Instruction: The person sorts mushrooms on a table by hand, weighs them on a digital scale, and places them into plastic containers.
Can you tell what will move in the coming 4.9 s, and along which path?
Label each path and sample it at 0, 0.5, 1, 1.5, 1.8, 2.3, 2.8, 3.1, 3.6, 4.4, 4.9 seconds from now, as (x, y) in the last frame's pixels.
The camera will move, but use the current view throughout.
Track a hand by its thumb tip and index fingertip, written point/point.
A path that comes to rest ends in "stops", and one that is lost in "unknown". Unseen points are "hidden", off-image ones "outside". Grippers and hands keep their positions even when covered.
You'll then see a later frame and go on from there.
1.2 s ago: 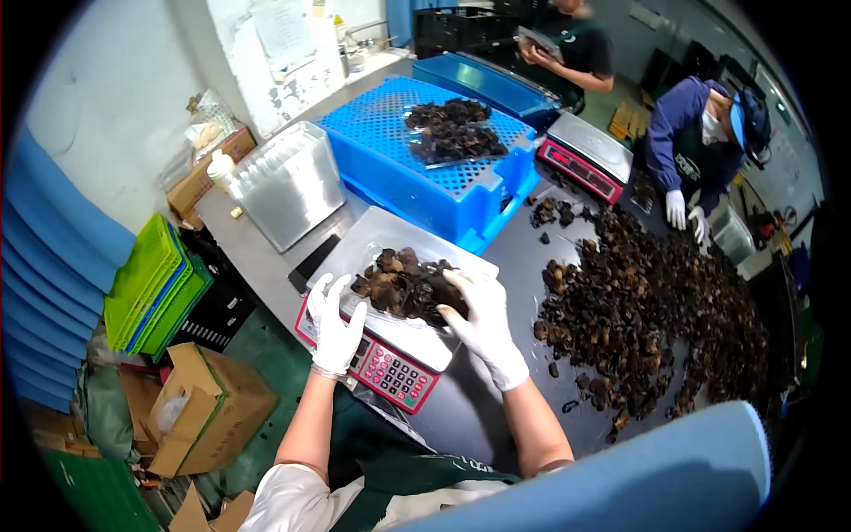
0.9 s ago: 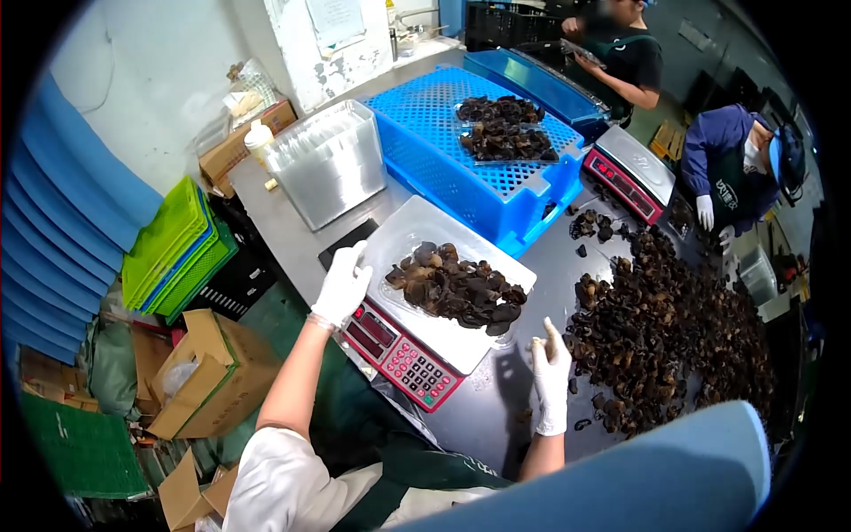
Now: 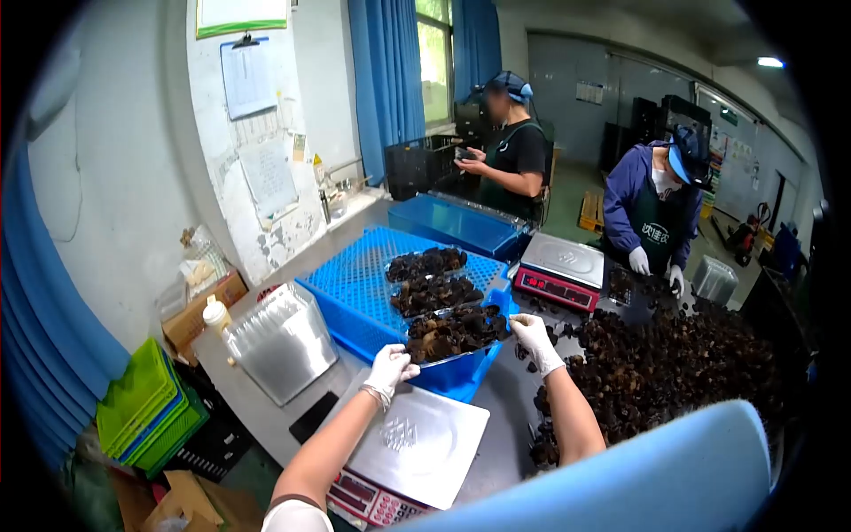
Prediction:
clear plastic tray filled with mushrooms: (456, 334) (438, 295) stops
empty clear plastic tray: hidden hidden hidden (312, 361) (392, 442) (424, 446) stops
handful of dark mushrooms: hidden hidden hidden hidden hidden hidden (604, 469) (595, 487) (567, 517) (569, 528) (565, 530)
left hand: (407, 354)/(401, 345) (376, 330)/(370, 314) (261, 339)/(259, 341) (295, 382)/(298, 384) (366, 475)/(367, 457) (536, 453)/(538, 439) (571, 454)/(578, 442) (586, 482)/(601, 470) (549, 523)/(561, 517) (576, 476)/(581, 473) (566, 483)/(567, 480)
right hand: (507, 321)/(506, 320) (486, 293)/(494, 283) (571, 413)/(567, 402) (626, 526)/(626, 518) outside/(558, 525) (620, 510)/(625, 503) (651, 480)/(658, 476) (610, 504)/(618, 488) outside/(583, 528) (621, 487)/(635, 471) outside

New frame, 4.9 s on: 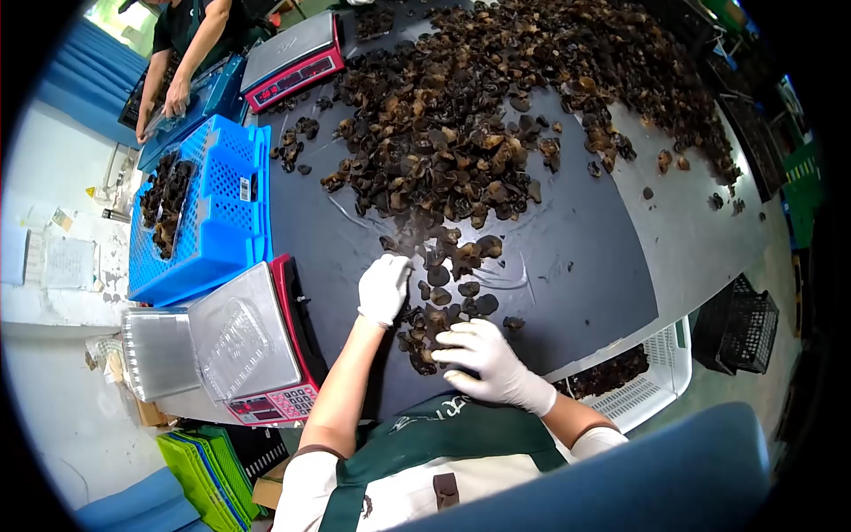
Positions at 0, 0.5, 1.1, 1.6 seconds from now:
handful of dark mushrooms: (433, 332) (440, 336) (436, 337) (468, 338)
left hand: (407, 269)/(406, 264) (405, 239)/(393, 213) (432, 369)/(420, 338) (483, 380)/(488, 349)
right hand: (448, 375)/(438, 355) (482, 389)/(483, 356) (465, 351)/(463, 321) (496, 333)/(499, 308)

